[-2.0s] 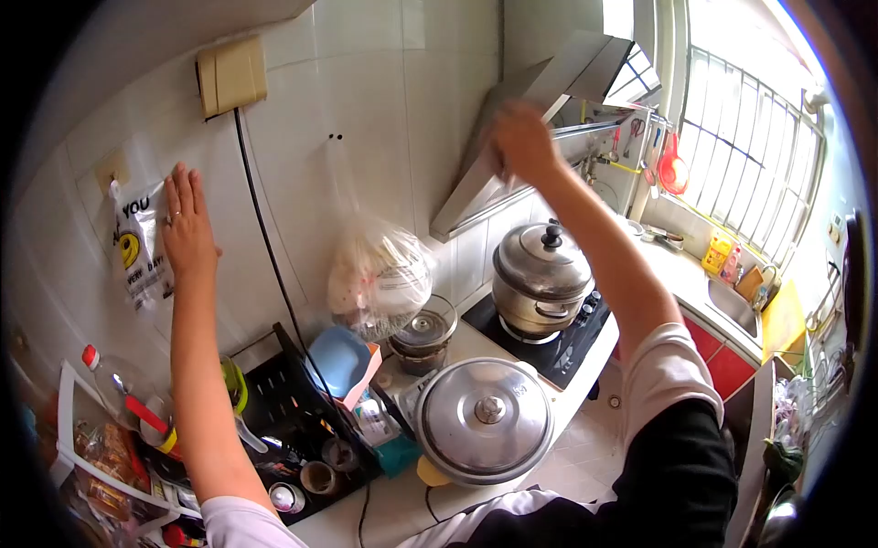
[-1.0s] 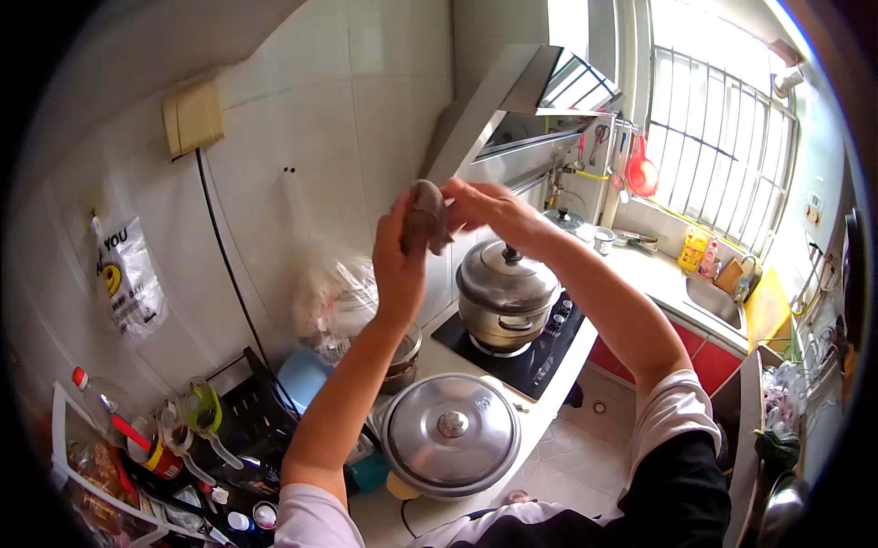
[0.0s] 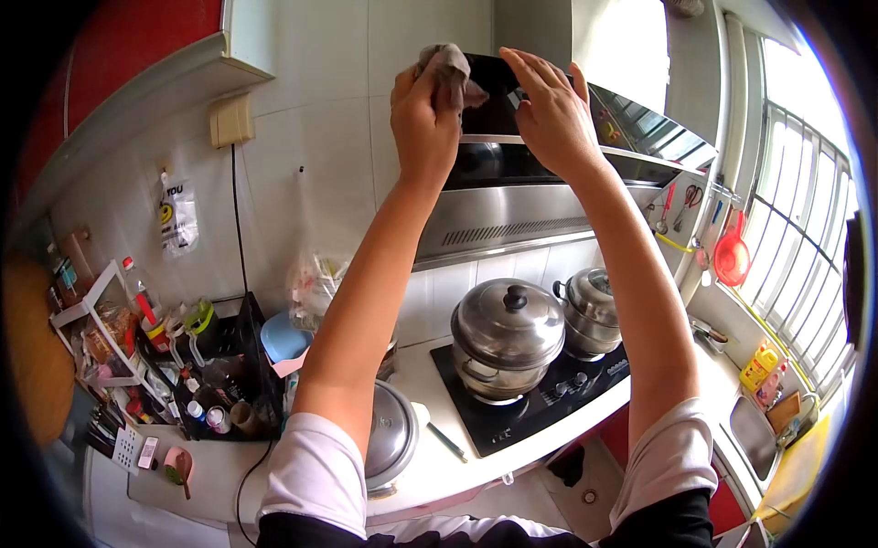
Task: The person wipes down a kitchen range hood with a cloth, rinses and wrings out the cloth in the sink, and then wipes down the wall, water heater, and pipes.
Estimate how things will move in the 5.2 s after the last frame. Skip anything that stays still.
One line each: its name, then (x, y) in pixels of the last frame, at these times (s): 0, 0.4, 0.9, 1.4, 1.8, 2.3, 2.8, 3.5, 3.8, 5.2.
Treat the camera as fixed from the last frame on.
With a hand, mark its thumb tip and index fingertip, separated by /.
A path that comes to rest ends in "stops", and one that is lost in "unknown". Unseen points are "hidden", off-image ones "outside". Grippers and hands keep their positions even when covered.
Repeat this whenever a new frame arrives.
gray-brown cloth: (451, 74) (450, 105) (453, 117) (537, 82) (559, 88) (539, 78) (513, 121) (429, 124) (508, 77) (633, 106)
left hand: (452, 89)/(446, 66) (445, 116)/(443, 85) (451, 135)/(438, 98) (518, 102)/(547, 76) (544, 88)/(563, 65) (527, 75)/(540, 53) (500, 137)/(521, 111) (434, 124)/(425, 111) (490, 85)/(517, 54) (577, 83)/(572, 48)
right hand: (531, 100)/(507, 47) (530, 99)/(506, 49) (540, 104)/(511, 51) (646, 130)/(651, 99) (653, 127)/(662, 106) (639, 121)/(645, 99) (635, 119)/(645, 99) (632, 119)/(645, 98) (632, 117)/(645, 97) (647, 106)/(641, 91)

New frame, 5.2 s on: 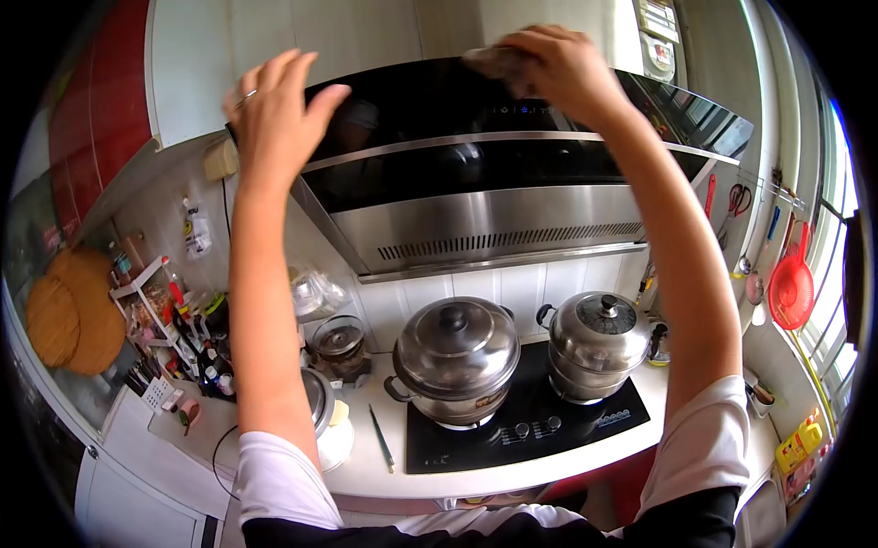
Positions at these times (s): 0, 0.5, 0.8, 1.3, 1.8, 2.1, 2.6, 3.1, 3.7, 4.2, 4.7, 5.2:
gray-brown cloth: (499, 64) (553, 64) (578, 65) (658, 81) (702, 104) (676, 90) (715, 108) (735, 130) (703, 126) (657, 115) (612, 71) (521, 47)
left hand: (332, 86)/(309, 55) (287, 102)/(279, 95) (432, 54)/(424, 33) (565, 76)/(556, 53) (633, 92)/(626, 76) (629, 87)/(624, 77) (661, 100)/(663, 73) (686, 117)/(688, 91) (680, 130)/(694, 97) (646, 171)/(654, 144) (642, 117)/(601, 73) (515, 74)/(545, 60)
right hand: (526, 56)/(507, 37) (571, 59)/(564, 43) (593, 66)/(590, 56) (671, 85)/(666, 75) (708, 101)/(706, 91) (688, 96)/(682, 81) (723, 114)/(720, 98) (733, 148)/(734, 132) (704, 149)/(704, 139) (662, 142)/(657, 128) (608, 86)/(601, 68) (664, 85)/(656, 69)

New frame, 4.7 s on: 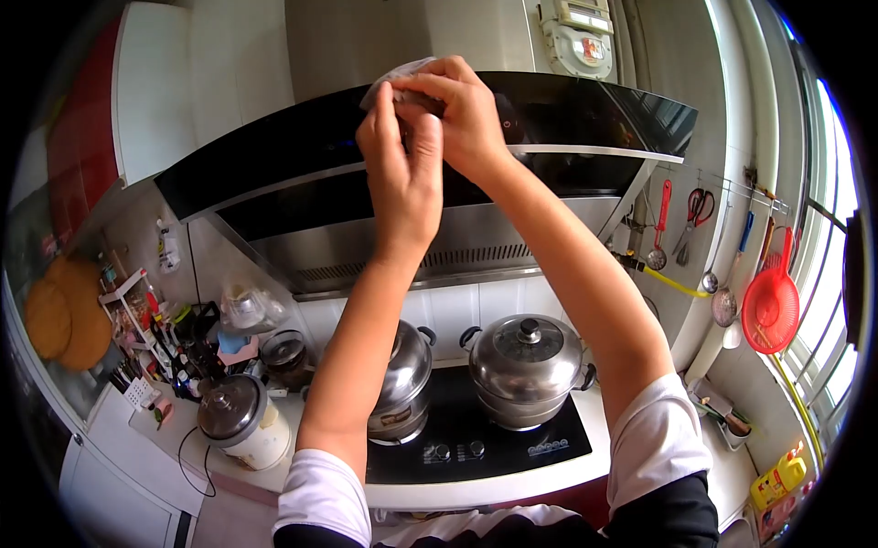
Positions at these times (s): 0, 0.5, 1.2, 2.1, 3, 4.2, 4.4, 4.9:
gray-brown cloth: (399, 82) (320, 87) (314, 201) (574, 195) (590, 222) (654, 382) (673, 420) (660, 468)
left hand: (432, 124)/(389, 88) (321, 114)/(342, 92) (315, 214)/(302, 199) (569, 205)/(573, 195) (586, 232)/(587, 231) (648, 376)/(655, 367) (669, 414)/(672, 408) (653, 490)/(659, 473)
right hand: (400, 100)/(395, 81) (511, 74)/(502, 58) (605, 164)/(596, 136) (649, 465)/(650, 456) (659, 515)/(666, 503) (651, 515)/(667, 500) (652, 513)/(665, 501) outside

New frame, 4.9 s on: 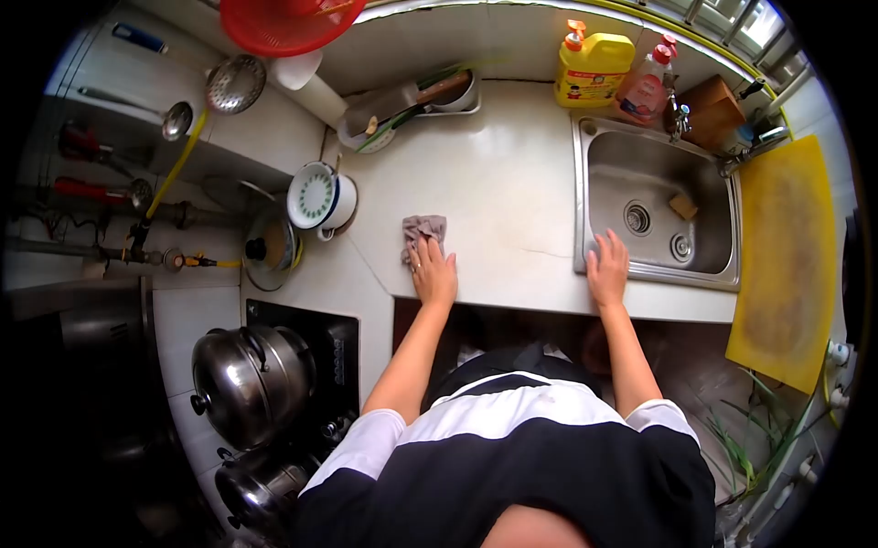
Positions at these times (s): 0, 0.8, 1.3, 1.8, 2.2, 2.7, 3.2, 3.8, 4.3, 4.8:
gray-brown cloth: (424, 234) (498, 151) (516, 95) (546, 131) (563, 139) (584, 239) (645, 265) (711, 275) (643, 204) (636, 174)
left hand: (450, 255)/(431, 239) (523, 178)/(509, 156) (539, 111)/(529, 93) (552, 155)/(558, 143) (571, 159)/(580, 146) (578, 264)/(594, 255) (640, 296)/(653, 293) (705, 302)/(714, 290) (649, 183)/(646, 191) (642, 165)/(642, 168)
right hand: (590, 255)/(594, 238) (609, 246)/(610, 253) (611, 245)/(611, 252) (611, 247)/(612, 253) (612, 247)/(614, 255) (615, 245)/(615, 246) (677, 276)/(667, 268) (728, 262)/(721, 255) (680, 125)/(685, 113) (694, 130)/(687, 108)

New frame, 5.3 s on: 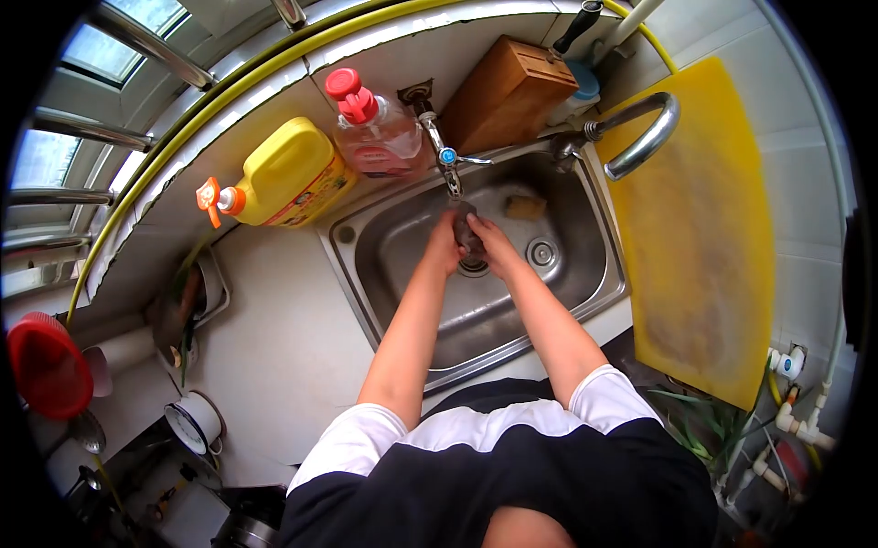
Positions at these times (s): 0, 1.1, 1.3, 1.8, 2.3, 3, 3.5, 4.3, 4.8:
gray-brown cloth: (465, 229) (466, 221) (468, 217) (464, 236) (449, 226) (451, 229) (438, 232) (467, 232) (464, 231)
left hand: (456, 210)/(462, 212) (457, 233)/(451, 207) (445, 232)/(441, 215) (453, 224)/(451, 237) (454, 230)/(444, 207) (465, 222)/(459, 236) (439, 231)/(431, 222) (486, 242)/(481, 245) (447, 208)/(447, 210)
right hand: (470, 215)/(459, 223) (472, 208)/(473, 203) (497, 207)/(505, 199) (467, 216)/(457, 225) (463, 204)/(460, 201) (471, 212)/(466, 224) (475, 204)/(480, 196) (473, 215)/(459, 223) (480, 204)/(465, 219)

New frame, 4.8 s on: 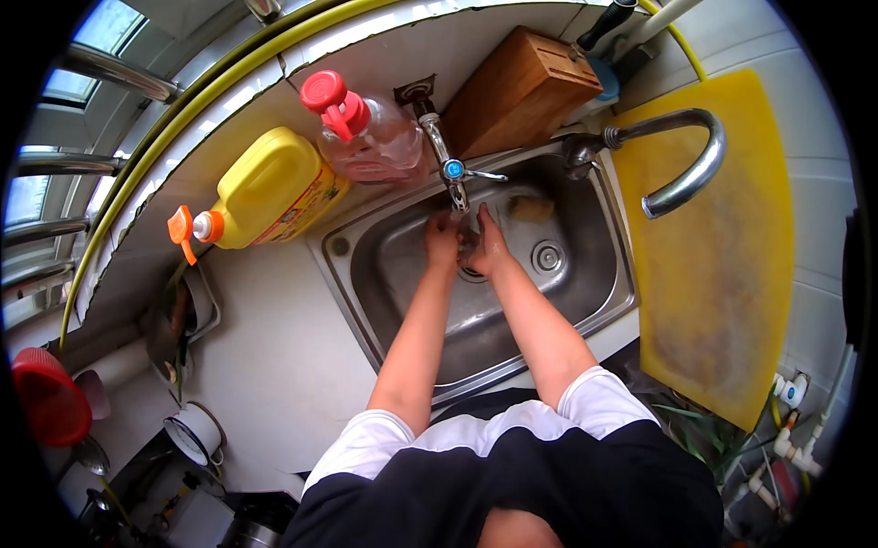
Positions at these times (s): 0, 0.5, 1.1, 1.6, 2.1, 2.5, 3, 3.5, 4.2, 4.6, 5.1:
gray-brown cloth: (466, 236) (463, 228) (464, 229) (463, 228) (465, 230) (451, 219) (440, 293) (433, 352) (434, 394) (440, 397) (455, 329)
left hand: (448, 212)/(449, 213) (462, 218)/(457, 228) (483, 233)/(476, 239) (490, 233)/(482, 235) (442, 207)/(441, 210) (457, 224)/(440, 205) (440, 303)/(437, 282) (421, 328)/(411, 314) (439, 408)/(443, 400) (434, 393)/(471, 383) (439, 339)/(439, 325)
right hand: (484, 206)/(468, 221) (466, 208)/(456, 216) (469, 208)/(459, 216) (478, 199)/(460, 208) (477, 208)/(467, 211) (491, 213)/(500, 174) (460, 310)/(461, 234) (439, 313)/(411, 320) (455, 358)/(407, 349) (416, 410)/(426, 399) (456, 345)/(462, 337)

